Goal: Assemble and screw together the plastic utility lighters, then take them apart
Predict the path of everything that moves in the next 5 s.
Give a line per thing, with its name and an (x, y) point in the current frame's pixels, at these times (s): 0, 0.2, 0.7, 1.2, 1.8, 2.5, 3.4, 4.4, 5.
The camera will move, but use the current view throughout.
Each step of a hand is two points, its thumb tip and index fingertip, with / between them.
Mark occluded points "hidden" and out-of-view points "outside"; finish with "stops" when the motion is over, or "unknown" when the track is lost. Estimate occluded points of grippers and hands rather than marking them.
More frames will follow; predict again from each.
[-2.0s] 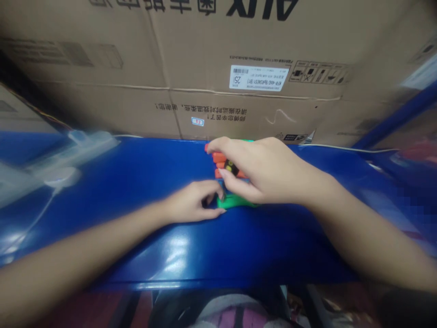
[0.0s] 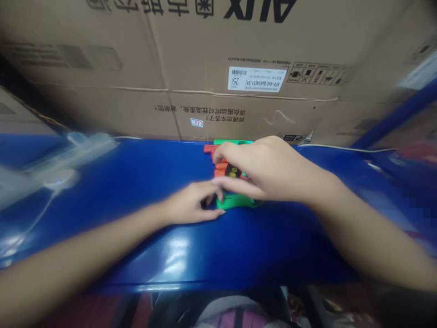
black and yellow screwdriver: (233, 171) (244, 166) (264, 164) (262, 166) (265, 167) (255, 140) (229, 149) (220, 156) (220, 158)
left hand: (222, 213)/(218, 204) (223, 214)/(221, 205) (219, 203)/(222, 200) (221, 199)/(216, 202) (187, 158)/(186, 161) (202, 173)/(205, 170) (216, 195)/(222, 185) (223, 199)/(227, 190) (221, 201)/(229, 190)
right hand: (218, 179)/(221, 165) (230, 168)/(231, 164) (253, 170)/(270, 174) (253, 170)/(266, 174) (254, 173)/(266, 176) (238, 148)/(245, 150) (215, 152)/(229, 157) (213, 156)/(214, 148) (212, 162)/(215, 157)

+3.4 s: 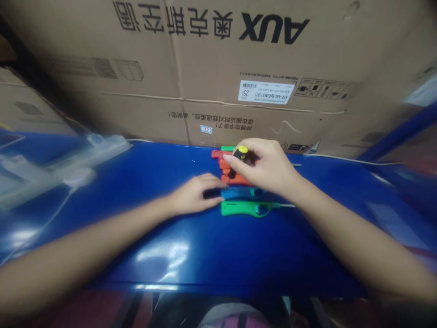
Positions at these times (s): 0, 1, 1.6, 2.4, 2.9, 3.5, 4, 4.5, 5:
black and yellow screwdriver: (240, 157) (231, 162) stops
right hand: (226, 159)/(239, 164) (225, 162)/(225, 155) (223, 168)/(225, 163) (231, 166)/(227, 164) (227, 168)/(225, 160) (224, 167)/(226, 157) (225, 167)/(228, 159) (226, 168)/(220, 149) (229, 166)/(224, 157)

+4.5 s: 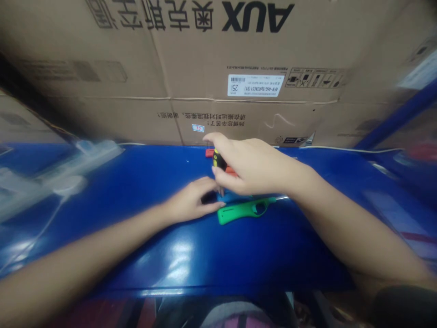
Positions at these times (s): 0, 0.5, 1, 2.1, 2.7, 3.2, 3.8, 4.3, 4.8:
right hand: (216, 167)/(210, 148) (219, 165)/(214, 156) (218, 169)/(212, 159) (213, 169)/(218, 159) (216, 170)/(221, 162) (216, 172)/(216, 161) stops

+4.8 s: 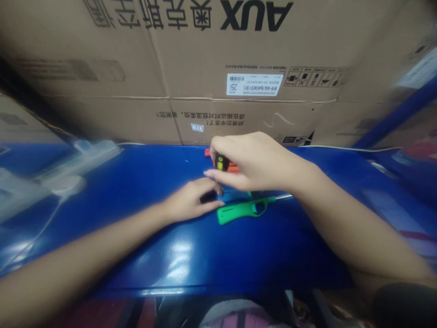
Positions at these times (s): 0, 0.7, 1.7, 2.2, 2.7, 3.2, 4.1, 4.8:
black and yellow screwdriver: (221, 164) (223, 165) (242, 153) (240, 158) (241, 158) (241, 159) (235, 145) (230, 148)
left hand: (222, 204)/(222, 196) (222, 205)/(221, 196) (220, 198)/(223, 198) (221, 199)/(221, 199) (224, 198)/(219, 196) (188, 159)/(184, 163) (215, 185)/(220, 179) (222, 186)/(223, 179)
right hand: (216, 173)/(216, 162) (218, 174)/(214, 162) (237, 157)/(242, 157) (238, 163)/(245, 167) (238, 162)/(247, 166) (239, 164)/(251, 168) (231, 147)/(234, 149) (225, 151)/(227, 153)

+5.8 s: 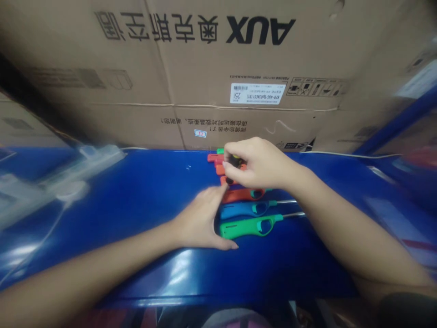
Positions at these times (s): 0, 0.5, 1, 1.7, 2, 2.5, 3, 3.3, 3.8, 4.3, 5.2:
black and yellow screwdriver: (234, 163) (224, 163) (222, 161) (221, 163) (220, 156) (227, 157) (227, 158) (226, 159) (229, 160) (230, 160) (226, 159)
orange utility lighter: (244, 195) (233, 191) (243, 194) stops
left hand: (233, 246)/(234, 182) (228, 237)/(234, 186) (222, 198)/(231, 189) (227, 199)/(231, 190) (226, 199)/(232, 190) (226, 199)/(231, 191) (225, 199)/(230, 191) stops
right hand: (230, 166)/(232, 169) (212, 163)/(221, 165) (197, 168)/(222, 166) (220, 166)/(213, 161) (217, 159)/(210, 146) (221, 159)/(221, 155) (223, 160)/(221, 156) (223, 163)/(218, 156) (226, 160)/(220, 156) (222, 159)/(220, 156) (218, 160)/(218, 150)

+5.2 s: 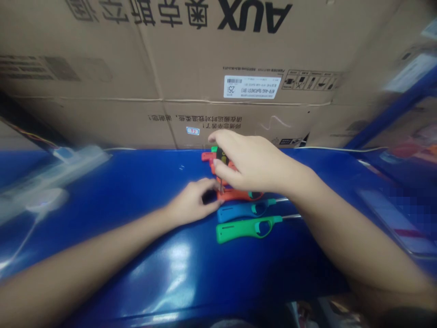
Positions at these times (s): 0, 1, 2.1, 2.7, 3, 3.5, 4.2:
black and yellow screwdriver: (222, 158) (223, 157) (225, 158) (222, 159) (226, 161) (227, 159) (243, 155)
right hand: (214, 159)/(213, 149) (218, 161)/(214, 154) (219, 165)/(214, 153) (216, 165)/(211, 150) (220, 167)/(212, 156) (220, 165)/(215, 156) (237, 160)/(239, 160)

